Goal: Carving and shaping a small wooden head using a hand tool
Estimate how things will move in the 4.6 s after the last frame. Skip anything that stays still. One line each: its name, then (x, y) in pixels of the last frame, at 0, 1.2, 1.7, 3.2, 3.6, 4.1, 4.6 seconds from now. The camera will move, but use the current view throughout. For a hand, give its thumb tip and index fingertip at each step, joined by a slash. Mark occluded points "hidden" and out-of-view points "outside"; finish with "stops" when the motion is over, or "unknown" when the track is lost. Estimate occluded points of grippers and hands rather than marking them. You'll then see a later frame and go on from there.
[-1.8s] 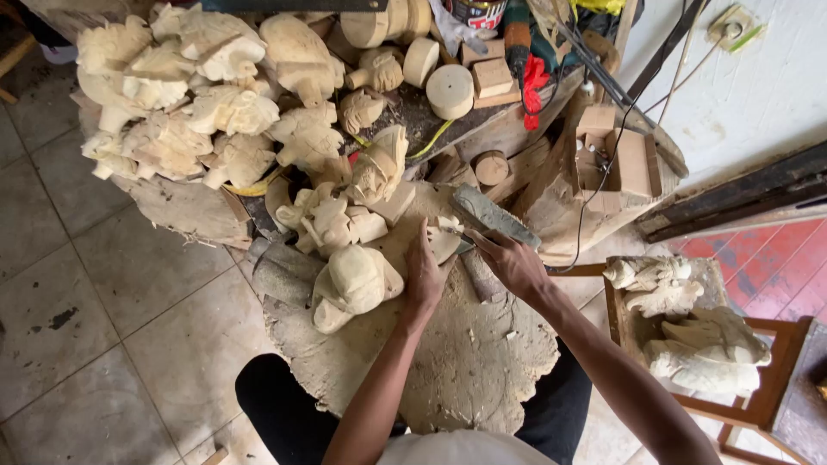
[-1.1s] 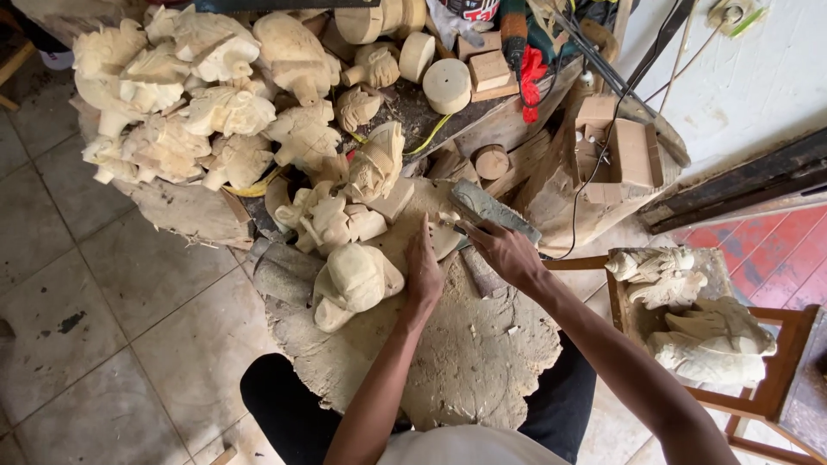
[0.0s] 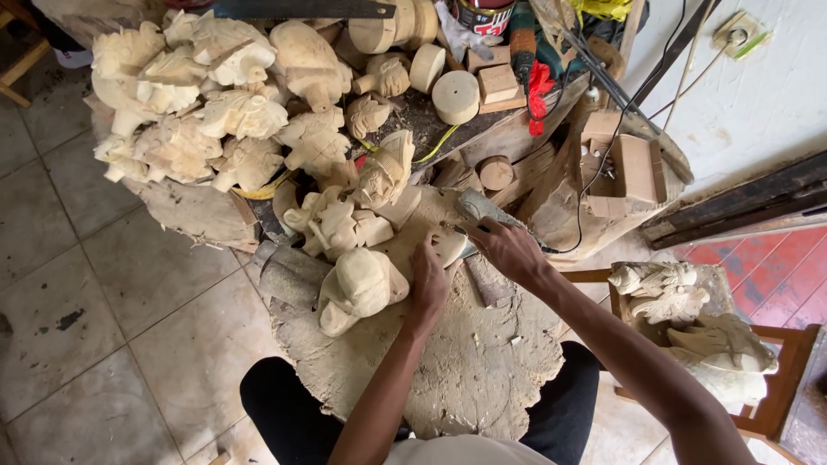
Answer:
small carved wooden head: (447, 243) (443, 238) (438, 238) (438, 223) stops
left hand: (465, 260)/(436, 230) (453, 256)/(432, 229) (451, 252)/(433, 236) (454, 229)/(433, 207) (456, 229)/(435, 208) (450, 231)/(426, 207) (449, 230)/(427, 207)
right hand: (475, 239)/(469, 237) (478, 253)/(471, 235) (479, 250)/(471, 235) (474, 251)/(468, 229) (472, 253)/(464, 230) (470, 261)/(462, 238) (466, 260)/(459, 244)

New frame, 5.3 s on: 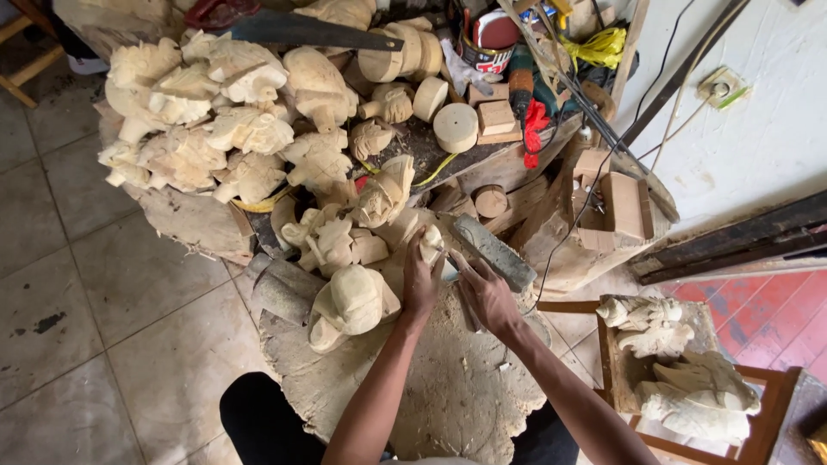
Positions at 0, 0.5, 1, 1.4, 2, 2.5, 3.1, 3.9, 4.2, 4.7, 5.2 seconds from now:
carving knife: (452, 260) (452, 268) (454, 265) (453, 266) (459, 246) stops
right hand: (461, 285)/(453, 261) (462, 290)/(455, 280) (467, 289)/(457, 277) (468, 294)/(459, 283) (471, 268)/(466, 262) (476, 265)/(467, 260) (475, 266)/(462, 247) (476, 268)/(463, 251) (472, 271)/(466, 263) stops

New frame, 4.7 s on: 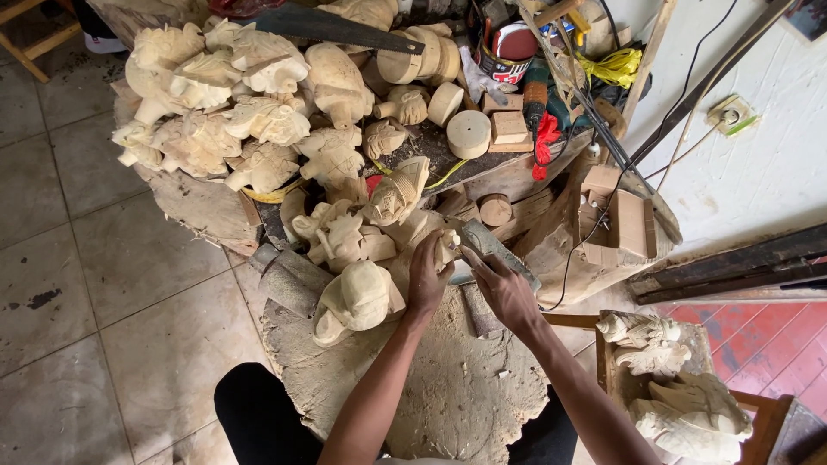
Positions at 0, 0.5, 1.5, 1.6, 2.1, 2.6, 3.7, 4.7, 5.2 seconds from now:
right hand: (476, 278)/(471, 269) (477, 277)/(471, 267) (479, 273)/(473, 264) (480, 274)/(475, 267) (482, 272)/(479, 268) (480, 267)/(474, 256) (476, 268)/(470, 259) (486, 266)/(471, 243) (484, 267)/(474, 253)

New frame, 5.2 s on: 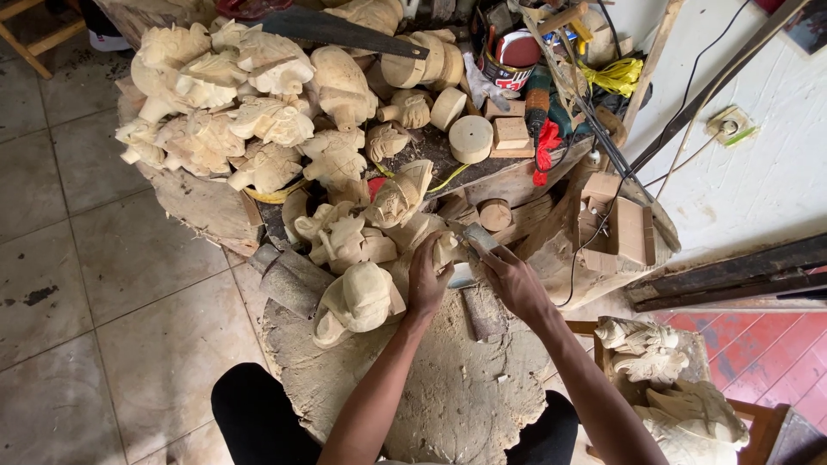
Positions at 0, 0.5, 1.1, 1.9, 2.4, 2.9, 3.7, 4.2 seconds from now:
right hand: (485, 271)/(475, 256) (485, 274)/(472, 253) (485, 271)/(475, 260) (486, 267)/(474, 250) (488, 272)/(476, 254) (484, 265)/(473, 252) (481, 274)/(473, 264) (472, 275)/(469, 273)

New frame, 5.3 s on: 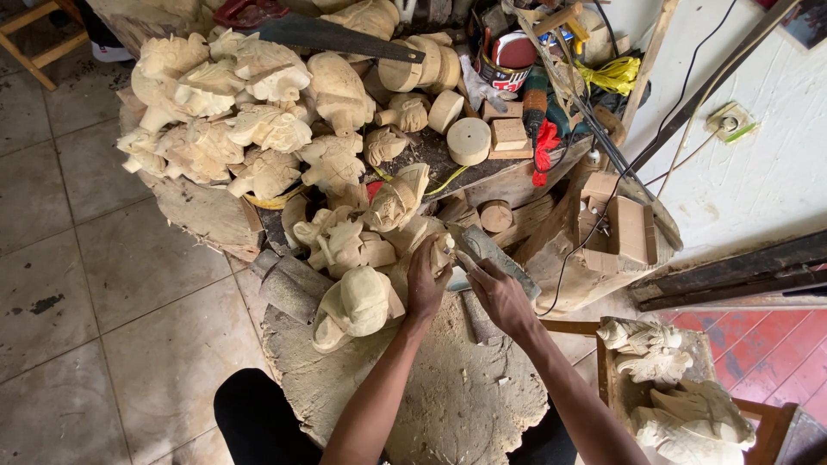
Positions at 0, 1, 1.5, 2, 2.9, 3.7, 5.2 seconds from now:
right hand: (469, 281)/(467, 276) (471, 280)/(465, 262) (471, 279)/(468, 273) (472, 280)/(465, 262) (472, 277)/(465, 264) (470, 278)/(464, 262) (469, 271)/(464, 253)

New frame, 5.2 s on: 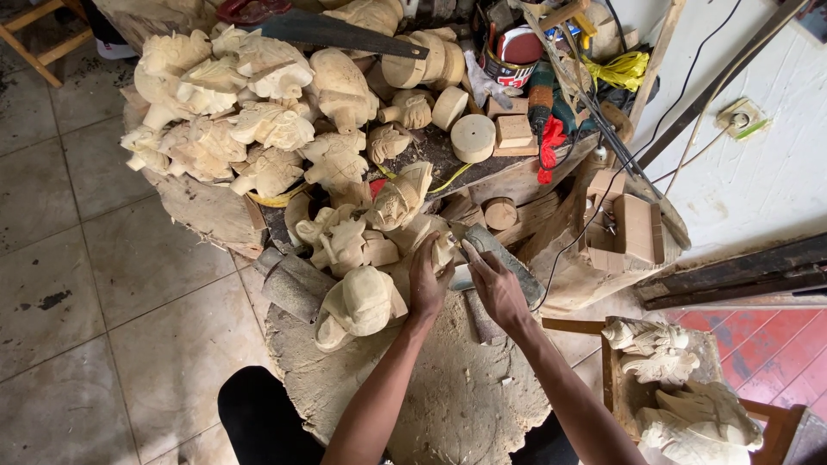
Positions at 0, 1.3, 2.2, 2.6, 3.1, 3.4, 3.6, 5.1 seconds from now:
small carved wooden head: (442, 251) (459, 291) (461, 292) (458, 278) (447, 266) (448, 266) (448, 265) (449, 258)
carving knife: (465, 252) (491, 285) (485, 286) (491, 277) (473, 272) (463, 270) (464, 270) (470, 258)
left hand: (454, 259)/(438, 235) (465, 310)/(454, 275) (470, 310)/(458, 283) (467, 297)/(448, 264) (462, 285)/(432, 254) (463, 285)/(435, 255) (464, 285)/(436, 254) (463, 276)/(434, 246)
right hand: (472, 271)/(467, 252) (487, 299)/(490, 278) (483, 304)/(487, 280) (494, 294)/(493, 272) (479, 285)/(470, 268) (479, 290)/(473, 280) (480, 288)/(471, 279) (478, 266)/(473, 255)

